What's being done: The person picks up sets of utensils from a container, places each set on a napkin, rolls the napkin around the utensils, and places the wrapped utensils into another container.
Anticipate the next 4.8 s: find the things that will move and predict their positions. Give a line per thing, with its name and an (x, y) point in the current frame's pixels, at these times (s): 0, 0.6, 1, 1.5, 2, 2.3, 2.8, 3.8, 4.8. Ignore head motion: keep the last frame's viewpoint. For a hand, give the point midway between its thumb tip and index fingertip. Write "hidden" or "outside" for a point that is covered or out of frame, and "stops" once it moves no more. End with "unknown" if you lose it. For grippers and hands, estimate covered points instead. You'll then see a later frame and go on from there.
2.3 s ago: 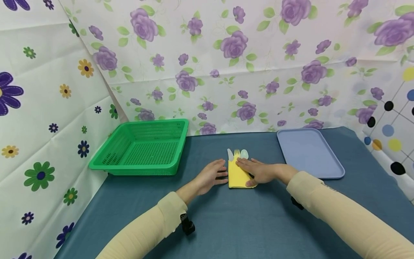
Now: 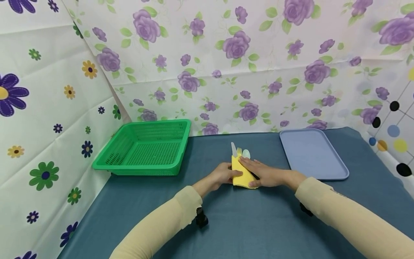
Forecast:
yellow napkin-wrapped utensil set: (243, 168) (240, 161) (240, 159) (241, 156) (239, 154) (238, 152) stops
left hand: (239, 170) (237, 161) (237, 157) (239, 158) (237, 155) (236, 154) stops
right hand: (240, 169) (239, 165) (238, 162) stops

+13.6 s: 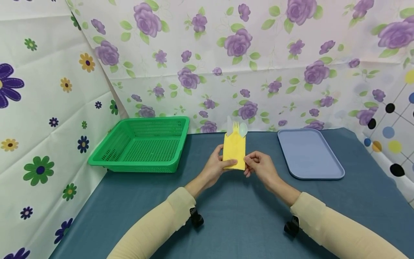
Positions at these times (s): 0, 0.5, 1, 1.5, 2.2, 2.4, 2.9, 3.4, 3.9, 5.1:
yellow napkin-wrapped utensil set: (234, 147) (233, 147) (231, 144) (229, 142) (221, 137) (219, 135) (212, 132) (205, 131) (199, 131) (187, 132)
left hand: (231, 152) (229, 152) (227, 150) (224, 149) (218, 143) (216, 141) (208, 137) (202, 136) (196, 136) (183, 137)
right hand: (241, 158) (239, 159) (236, 158) (234, 157) (227, 150) (225, 148) (217, 146) (210, 144) (204, 144) (191, 144)

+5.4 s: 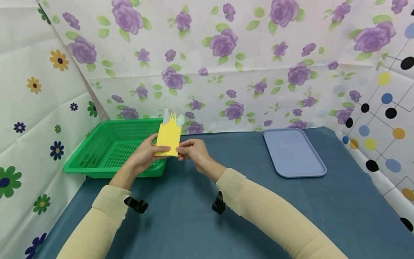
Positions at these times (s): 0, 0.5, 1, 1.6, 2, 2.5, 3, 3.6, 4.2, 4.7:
yellow napkin-wrapped utensil set: (169, 135) (165, 136) (162, 137) (156, 138) (154, 137) (150, 138) (150, 139) (149, 139) (150, 143) (152, 147)
left hand: (166, 140) (162, 141) (159, 142) (153, 142) (151, 142) (148, 142) (147, 143) (146, 142) (145, 145) (148, 150)
right hand: (175, 147) (170, 149) (167, 150) (167, 150) (167, 150) (163, 153) stops

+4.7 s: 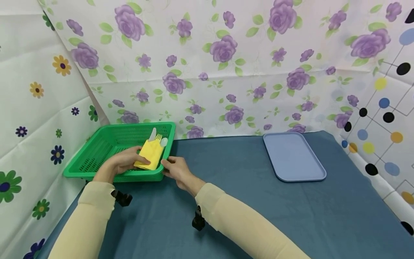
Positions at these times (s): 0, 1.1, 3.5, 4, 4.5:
yellow napkin-wrapped utensil set: (152, 151) (155, 157) hidden (156, 159) (156, 159)
left hand: (148, 153) (156, 164) unknown

